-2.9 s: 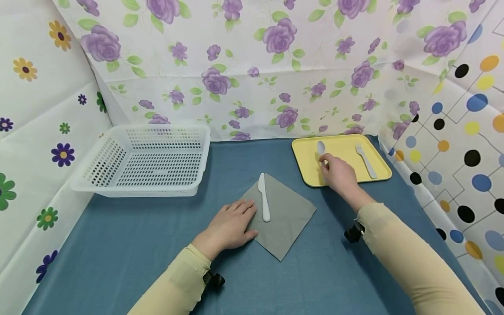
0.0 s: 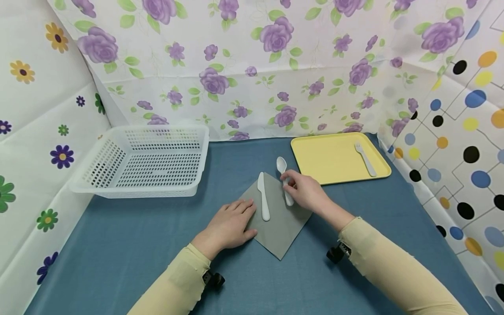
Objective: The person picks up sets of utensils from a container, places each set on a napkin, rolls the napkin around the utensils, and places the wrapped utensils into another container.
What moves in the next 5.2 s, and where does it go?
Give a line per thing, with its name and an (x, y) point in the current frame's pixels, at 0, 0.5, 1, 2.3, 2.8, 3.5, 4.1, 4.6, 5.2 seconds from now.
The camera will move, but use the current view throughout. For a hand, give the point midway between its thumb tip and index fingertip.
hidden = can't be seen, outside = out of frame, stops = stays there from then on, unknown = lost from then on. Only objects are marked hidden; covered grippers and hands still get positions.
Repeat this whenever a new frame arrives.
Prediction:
white plastic spoon: (285, 181) (280, 186) (275, 190) (271, 195) stops
right hand: (279, 182) (274, 188) (269, 191) stops

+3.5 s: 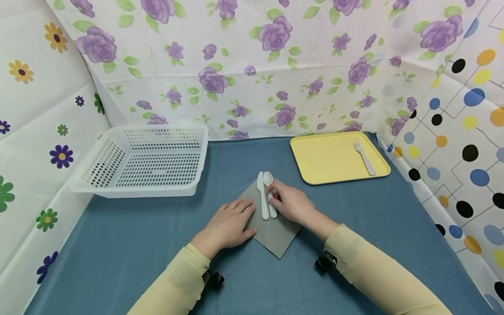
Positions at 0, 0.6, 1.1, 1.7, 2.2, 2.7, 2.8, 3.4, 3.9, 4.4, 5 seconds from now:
right hand: (265, 195) (265, 195) (266, 194) (266, 193) (267, 194) (269, 192) (270, 191) (273, 186) (279, 180) (284, 177) (289, 172)

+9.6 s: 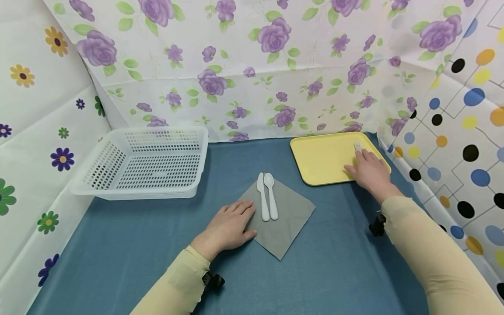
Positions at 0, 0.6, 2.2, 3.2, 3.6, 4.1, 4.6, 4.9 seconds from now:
white plastic fork: (365, 159) (364, 159) (360, 161) (349, 160) (344, 159) (343, 159) (338, 158) (334, 159)
right hand: (346, 158) (351, 159) (352, 163) (342, 163) (341, 164) (339, 164) (334, 164) (330, 164)

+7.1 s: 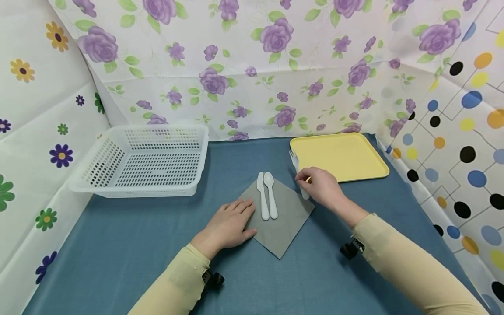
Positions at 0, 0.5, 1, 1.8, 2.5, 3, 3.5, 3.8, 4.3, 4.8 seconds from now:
white plastic fork: (299, 175) (294, 180) (289, 184) (284, 190) (280, 194) stops
right hand: (293, 181) (289, 187) (285, 191) (278, 195) (275, 197) (276, 198) (276, 198) (276, 199) (277, 199) (278, 203)

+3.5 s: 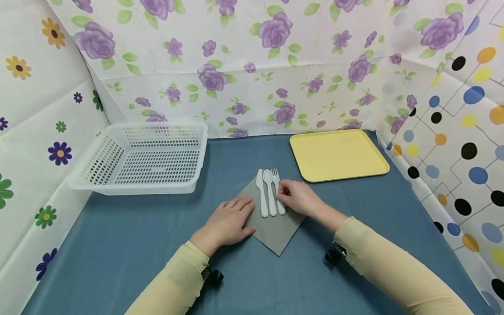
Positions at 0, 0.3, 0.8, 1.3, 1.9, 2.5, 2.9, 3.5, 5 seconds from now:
right hand: (275, 195) (275, 196) (276, 196) (278, 200) (281, 211) (284, 226) (284, 234) stops

